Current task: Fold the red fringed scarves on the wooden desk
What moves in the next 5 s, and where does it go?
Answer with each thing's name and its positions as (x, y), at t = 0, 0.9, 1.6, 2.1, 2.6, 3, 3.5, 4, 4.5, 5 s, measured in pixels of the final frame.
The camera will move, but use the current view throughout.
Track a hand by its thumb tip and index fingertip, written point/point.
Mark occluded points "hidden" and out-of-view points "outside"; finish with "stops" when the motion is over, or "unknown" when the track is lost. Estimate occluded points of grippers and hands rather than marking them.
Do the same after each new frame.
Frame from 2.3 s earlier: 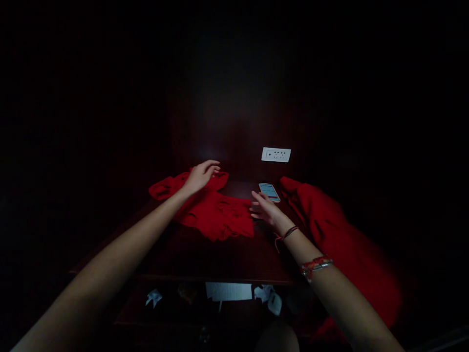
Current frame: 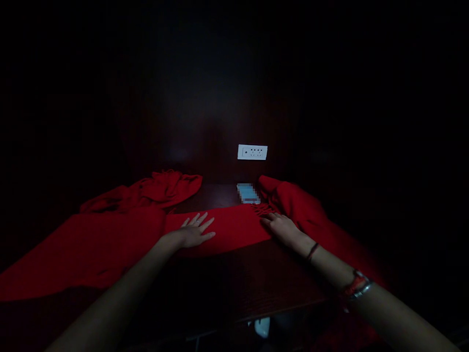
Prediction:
red fringed scarf: (155, 233) (170, 231) (171, 232) (166, 232) (155, 238) stops
right hand: (271, 224)/(261, 221) (247, 215)/(248, 206) (268, 201)/(266, 199) (233, 227)/(232, 215) (224, 234)/(223, 218) (225, 220)/(228, 206) (244, 220)/(247, 210) (223, 233)/(227, 220) (227, 217)/(232, 205) (205, 224)/(209, 213)

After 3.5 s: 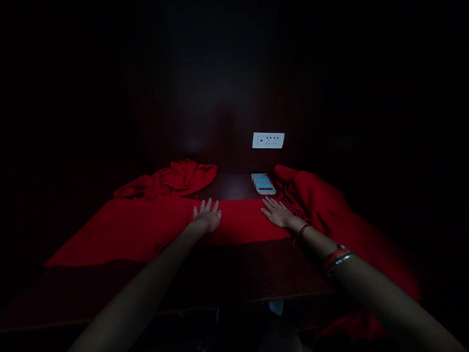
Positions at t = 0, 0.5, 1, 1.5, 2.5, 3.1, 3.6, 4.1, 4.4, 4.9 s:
left hand: (221, 210)/(216, 202) (220, 210)/(216, 202) (216, 205)/(215, 195) (192, 210)/(193, 201) (172, 204)/(169, 196) (172, 204)/(167, 195) stops
right hand: (259, 209)/(261, 199) (239, 220)/(242, 208) (243, 205)/(247, 194) (222, 211)/(225, 201) (213, 215)/(214, 205) (202, 203)/(205, 192) (241, 213)/(240, 204) (224, 212)/(227, 200) (216, 228)/(216, 214) (241, 209)/(245, 199)

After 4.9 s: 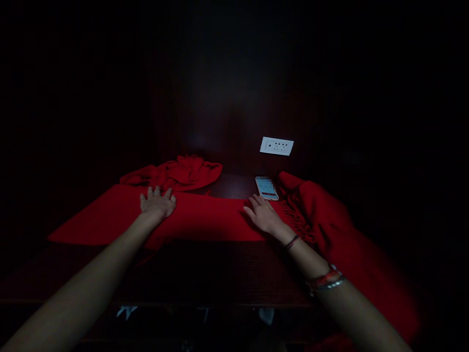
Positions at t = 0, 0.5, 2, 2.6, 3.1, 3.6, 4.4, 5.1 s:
red fringed scarf: (180, 217) (180, 217) (204, 215) (199, 220) (203, 216) (218, 215) (221, 218) (221, 212)
left hand: (175, 195)/(170, 187) (176, 195)/(170, 186) (238, 214)/(242, 206) (234, 212)/(237, 207) (234, 216)/(232, 209) (209, 200)/(204, 191) (203, 193)/(199, 192) (231, 179)/(231, 175)
right hand: (243, 210)/(248, 201) (245, 211)/(247, 202) (343, 147)/(353, 152) (250, 247)/(247, 247) (268, 213)/(267, 208) (264, 204)/(267, 196) (305, 181)/(301, 182) (288, 186)/(287, 190)

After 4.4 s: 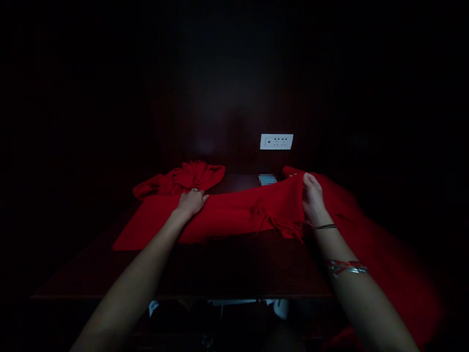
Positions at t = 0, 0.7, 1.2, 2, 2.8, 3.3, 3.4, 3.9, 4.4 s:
red fringed scarf: (216, 215) (218, 210) (207, 216) (199, 213) (198, 213) (198, 211) (198, 211) (207, 215) (212, 216)
left hand: (207, 195)/(204, 195) (231, 180)/(231, 175) unknown
right hand: (305, 174)/(301, 175) (289, 181)/(288, 184) (298, 179)/(296, 183) (324, 167)/(321, 167) (329, 182)/(328, 172) (308, 194)/(304, 194) (319, 183)/(315, 181) (262, 235)/(255, 236) (280, 208)/(280, 206)

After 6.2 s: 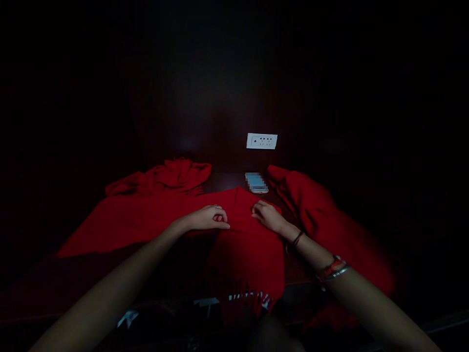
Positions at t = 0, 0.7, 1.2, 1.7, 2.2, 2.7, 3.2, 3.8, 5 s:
left hand: (230, 226)/(223, 224) (224, 210)/(219, 207) (228, 227)/(227, 206) (226, 229)/(232, 213) (222, 218)/(223, 206) (213, 209)/(215, 201) (229, 221)/(221, 220) (222, 230)/(216, 227) (225, 210)/(219, 200)
right hand: (253, 215)/(251, 215) (249, 211)/(248, 207) (252, 247)/(246, 223) (250, 229)/(250, 211) (246, 209)/(241, 200) (234, 201)/(230, 202) (240, 205)/(236, 200) (241, 203)/(240, 195) (239, 199)/(238, 192)

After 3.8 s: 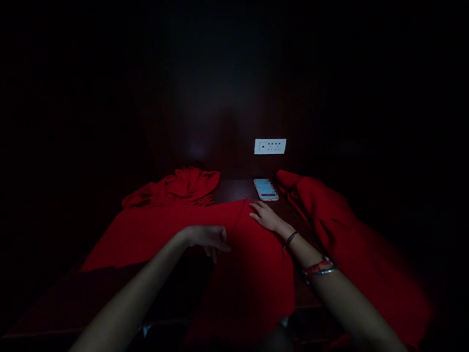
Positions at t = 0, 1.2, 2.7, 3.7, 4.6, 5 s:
left hand: (231, 244)/(225, 240) (234, 221)/(228, 209) (236, 224)/(235, 211) (237, 228)/(239, 217) (225, 219)/(224, 207) (219, 215)/(219, 206)
right hand: (250, 213)/(249, 204) (249, 209)/(247, 200) (247, 218)/(248, 207) (253, 235)/(253, 217) (240, 218)/(242, 205) unknown

